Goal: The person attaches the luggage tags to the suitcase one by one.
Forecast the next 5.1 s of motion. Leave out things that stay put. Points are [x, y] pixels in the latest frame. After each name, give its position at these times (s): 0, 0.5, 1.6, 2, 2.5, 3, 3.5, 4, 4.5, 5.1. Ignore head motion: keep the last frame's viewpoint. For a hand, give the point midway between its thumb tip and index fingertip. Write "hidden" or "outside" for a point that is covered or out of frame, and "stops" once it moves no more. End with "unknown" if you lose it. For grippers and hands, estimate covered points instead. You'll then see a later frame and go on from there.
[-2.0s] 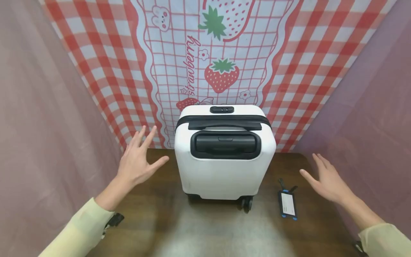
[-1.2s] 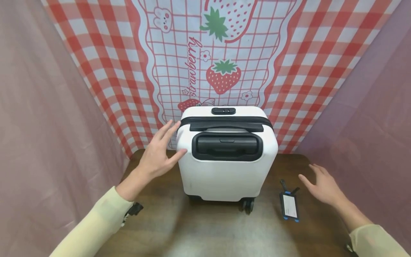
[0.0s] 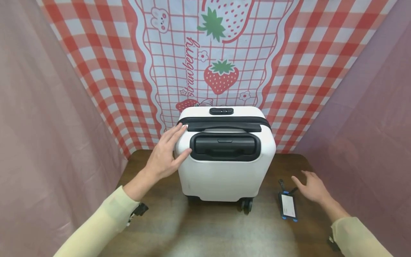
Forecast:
blue luggage tag with black strap: [288, 206] [288, 206] [288, 206] [287, 206] [287, 207] [288, 203] [283, 189] [288, 175] [290, 166] [297, 159]
right hand: [300, 173] [298, 178] [295, 194] [292, 195] [293, 193] [292, 190] [292, 177] [297, 167] [301, 157] [306, 147]

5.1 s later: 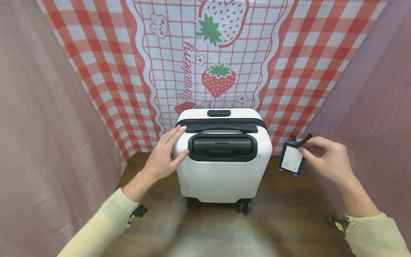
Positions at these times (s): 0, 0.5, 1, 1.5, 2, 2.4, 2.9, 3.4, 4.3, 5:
blue luggage tag with black strap: [292, 158] [293, 155] [286, 154] [277, 155] [267, 154] [254, 156] [247, 158] [244, 155] [239, 153] [235, 152]
left hand: [191, 140] [191, 140] [191, 140] [190, 140] [190, 132] [221, 129] [252, 129] [248, 129] [242, 128] [238, 126]
right hand: [302, 147] [304, 140] [297, 138] [285, 138] [272, 136] [259, 138] [253, 138] [253, 139] [254, 141] [240, 153]

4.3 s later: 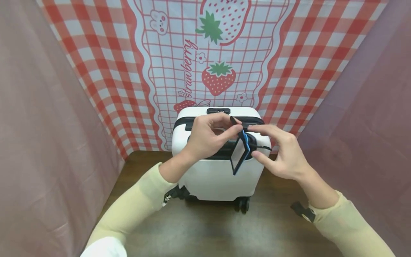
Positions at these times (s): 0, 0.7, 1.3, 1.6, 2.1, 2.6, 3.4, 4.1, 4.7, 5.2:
blue luggage tag with black strap: [240, 152] [235, 151] [240, 150] [246, 148] [249, 146] [245, 149] [249, 154] [250, 159] [246, 157] [246, 152]
left hand: [243, 127] [239, 125] [242, 125] [241, 123] [241, 121] [239, 123] [222, 111] [220, 124] stops
right hand: [254, 140] [241, 152] [246, 150] [251, 150] [250, 148] [245, 148] [248, 151] [249, 156] [244, 153] [245, 149]

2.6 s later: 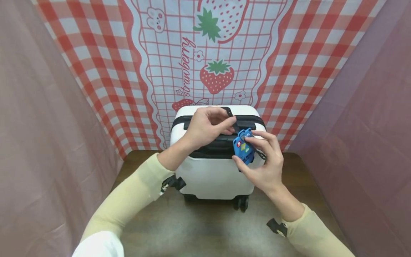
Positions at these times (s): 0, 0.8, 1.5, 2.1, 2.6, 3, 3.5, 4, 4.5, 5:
blue luggage tag with black strap: [244, 148] [248, 152] [249, 158] [245, 155] [245, 150] [238, 144] [233, 141] [229, 139] [223, 144] [222, 146]
left hand: [238, 121] [220, 109] [218, 123] [219, 124] [219, 124] [218, 124] [220, 118] [222, 120] [221, 117] [224, 113]
right hand: [244, 147] [247, 150] [247, 155] [243, 152] [244, 147] [237, 141] [234, 139] [229, 137] [229, 132] [229, 127]

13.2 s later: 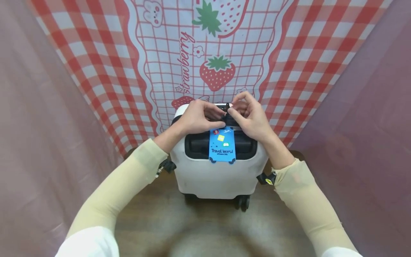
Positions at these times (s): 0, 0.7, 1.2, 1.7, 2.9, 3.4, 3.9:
right hand: [233, 108] [229, 115] [229, 115] [229, 116] [230, 116] [229, 116] [233, 110]

